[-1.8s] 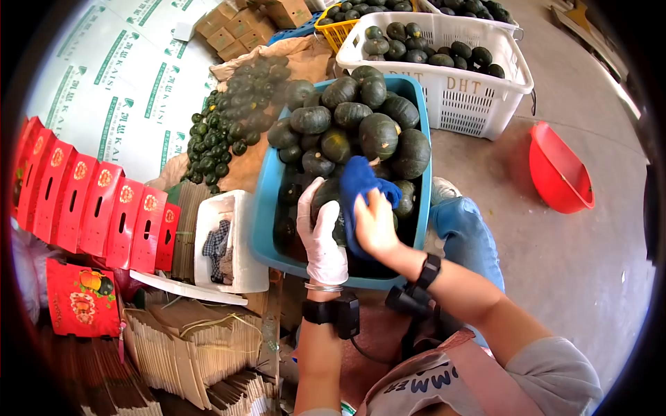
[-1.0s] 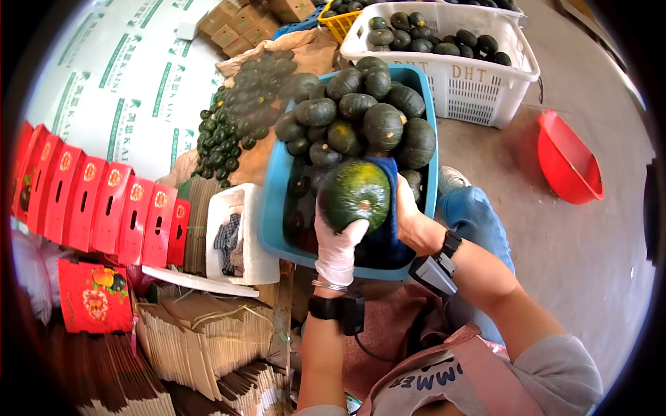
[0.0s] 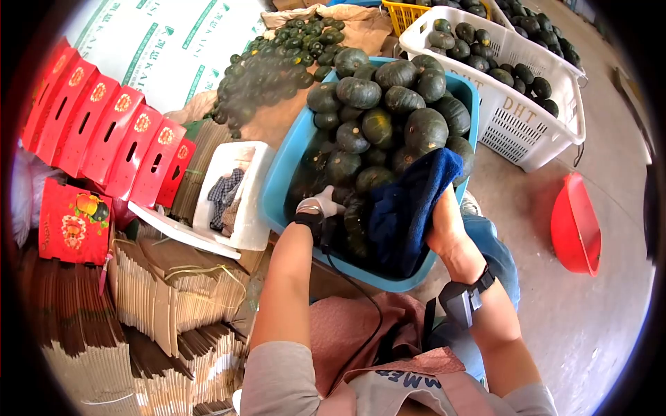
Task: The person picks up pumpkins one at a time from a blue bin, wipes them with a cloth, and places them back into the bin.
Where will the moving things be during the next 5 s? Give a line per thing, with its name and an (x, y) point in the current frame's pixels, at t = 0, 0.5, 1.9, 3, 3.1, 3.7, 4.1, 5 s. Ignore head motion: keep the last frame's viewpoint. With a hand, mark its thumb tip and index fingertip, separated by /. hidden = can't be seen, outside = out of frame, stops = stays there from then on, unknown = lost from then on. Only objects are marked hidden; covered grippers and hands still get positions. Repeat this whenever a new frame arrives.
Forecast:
blue cloth: (411, 208) (381, 204) (383, 189) (386, 184) (386, 184) (394, 166) (384, 177) (390, 216)
dark green pumpkin: hidden (331, 184) (359, 205) (389, 226) (389, 227) (378, 210) (377, 222) (361, 195)
left hand: (344, 209)/(332, 189) (315, 163)/(338, 160) (343, 174)/(368, 169) (396, 193)/(385, 170) (399, 193)/(392, 171) (389, 181)/(403, 173) (372, 188)/(385, 176) (368, 200)/(360, 188)
right hand: (442, 158)/(403, 169) (373, 207)/(370, 191) (373, 205)/(375, 195) (379, 188)/(380, 179) (379, 189)/(380, 175) (386, 168)/(378, 160) (384, 183)/(372, 179) (382, 194)/(394, 204)

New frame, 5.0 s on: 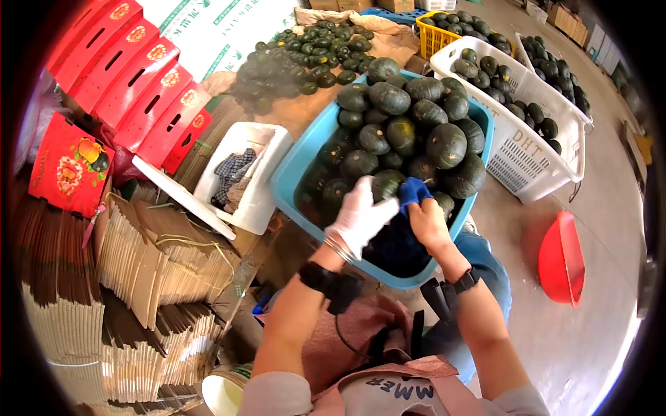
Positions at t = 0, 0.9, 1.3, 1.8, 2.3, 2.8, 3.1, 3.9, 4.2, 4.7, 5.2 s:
blue cloth: (408, 213) (435, 198) (436, 205) (427, 174) (404, 180) (404, 197) (419, 206) (407, 220) (405, 185) (412, 231) (399, 224)
dark green pumpkin: hidden hidden (340, 197) (405, 182) (382, 180) (389, 175) (396, 183) (406, 181) (378, 184) (401, 196) (383, 168)
left hand: (393, 193)/(385, 182) (348, 208)/(350, 190) (346, 190)/(340, 172) (389, 163)/(394, 145) (382, 162)/(378, 154) (391, 167)/(382, 144) (411, 191)/(399, 166) (403, 168)/(386, 153) (387, 168)/(375, 160) (409, 195)/(390, 160) (393, 184)/(360, 138)
right hand: (406, 190)/(412, 203) (473, 157)/(428, 152) (469, 168)/(423, 165) (421, 161)/(410, 166) (395, 186)/(389, 171) (403, 175)/(394, 167) (431, 163)/(422, 173) (433, 170)/(406, 167) (393, 195)/(399, 176) (440, 169)/(417, 162) (422, 178)/(391, 179)

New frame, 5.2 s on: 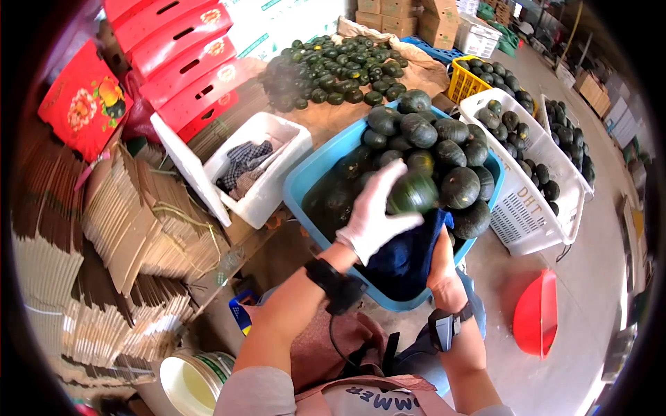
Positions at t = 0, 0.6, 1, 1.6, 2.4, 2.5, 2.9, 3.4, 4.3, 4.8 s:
blue cloth: (408, 250) (442, 236) (417, 225) (425, 206) (436, 218) (435, 224) (422, 254) (435, 212) (456, 221) (425, 247)
dark green pumpkin: hidden hidden (381, 192) (406, 205) (407, 190) (418, 191) (433, 213) (415, 226) (421, 221) (351, 107)
left hand: (416, 212)/(398, 162) (362, 210)/(342, 189) (376, 167)/(393, 177) (403, 180)/(412, 175) (401, 172)/(415, 163) (417, 184)/(419, 161) (424, 201)/(428, 185) (424, 236)/(425, 205) (415, 211)/(404, 189) (328, 110)/(341, 122)
right hand: (439, 212)/(411, 207) (477, 212)/(451, 196) (411, 226)/(398, 216) (425, 196)/(409, 197) (412, 223)/(413, 210) (412, 224)/(417, 209) (467, 206)/(437, 193) (423, 208)/(423, 210) (452, 211)/(440, 203) (478, 206)/(458, 193)

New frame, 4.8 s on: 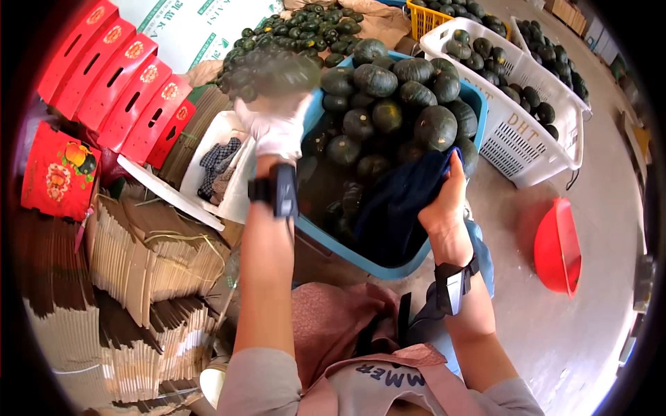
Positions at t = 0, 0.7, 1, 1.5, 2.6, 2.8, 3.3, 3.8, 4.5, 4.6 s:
blue cloth: (401, 208) (413, 199) (413, 203) (423, 191) (398, 172) (395, 186) (397, 192) (404, 163) (395, 201) (404, 180)
dark green pumpkin: hidden hidden hidden hidden (375, 155) (370, 158) (379, 163) (368, 159) (377, 188) (363, 170)
left hand: (255, 94)/(282, 99) (314, 176)/(312, 178) (326, 142)/(327, 142) (364, 151)/(341, 138) (379, 142)/(366, 125) (381, 153)/(367, 132) (387, 180)/(374, 126) (355, 144)/(357, 132) (378, 178)/(380, 148) (372, 166)/(350, 140)
right hand: (452, 147)/(425, 137) (450, 154)/(426, 148) (450, 158)/(430, 153) (465, 157)/(432, 148) (404, 148)/(381, 151) (401, 156)/(380, 164) (399, 152)/(386, 154) (387, 165)/(396, 156) (396, 150)/(379, 156) (397, 170)/(383, 177)

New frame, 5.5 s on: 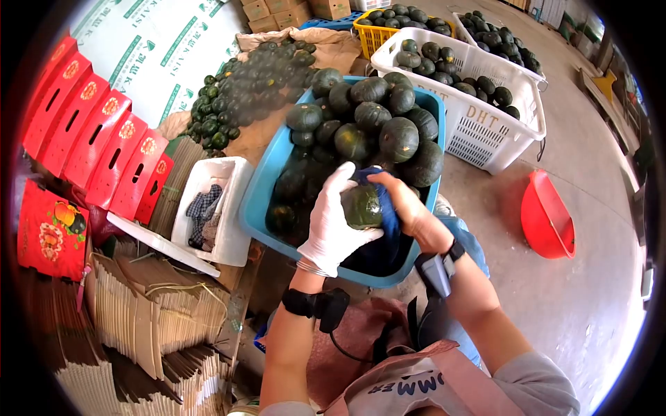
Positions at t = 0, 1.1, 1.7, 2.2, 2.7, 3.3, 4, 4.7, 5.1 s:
blue cloth: (384, 218) (377, 226) (347, 198) (265, 150) (300, 205) (304, 224) (299, 222) (333, 171) (370, 173)
dark green pumpkin: (361, 207) (328, 202) hidden hidden hidden (247, 136) stops
left hand: (380, 226)/(347, 163) (332, 202)/(319, 183) (241, 195)/(253, 194) (210, 197)/(222, 192) (178, 222)/(185, 211) (194, 221)/(193, 215) (206, 209)/(204, 205) (293, 215)/(287, 217) (307, 223)/(293, 205)
right hand: (373, 175)/(362, 186) (360, 204)/(363, 208) (351, 138)/(330, 147) (268, 89)/(247, 111) (309, 241)/(305, 236) (287, 238)/(299, 222) (299, 226)/(305, 213) (355, 146)/(339, 136) (370, 165)/(377, 155)

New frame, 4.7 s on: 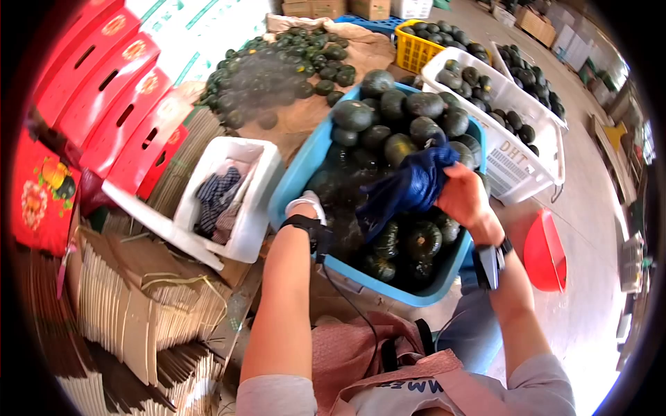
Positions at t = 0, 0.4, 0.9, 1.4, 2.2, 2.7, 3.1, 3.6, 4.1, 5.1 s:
blue cloth: (408, 187) (432, 193) (411, 192) (416, 173) (437, 191) (434, 203) (434, 202) (434, 205) (447, 201) (437, 198)
green pumpkin with yellow patch: hidden hidden (395, 203) (400, 192) (423, 202) (427, 204) (415, 203) (411, 205) (425, 199) (420, 209)
left hand: (323, 218)/(314, 218) (347, 230)/(329, 208) (415, 211)/(405, 186) (421, 201)/(396, 170) (435, 208)/(409, 176) (420, 193)/(410, 173) (398, 187)/(398, 172) (390, 186)/(391, 174) (415, 186)/(398, 166) (394, 193)/(408, 181)
right hand: (439, 168)/(419, 152) (436, 186)/(438, 176) (408, 198)/(404, 194) (406, 189)/(401, 182) (444, 177)/(422, 173) (428, 199)/(426, 184) (423, 217)/(423, 182) (424, 218)/(427, 180) (441, 197)/(438, 181) (441, 165)/(417, 173)

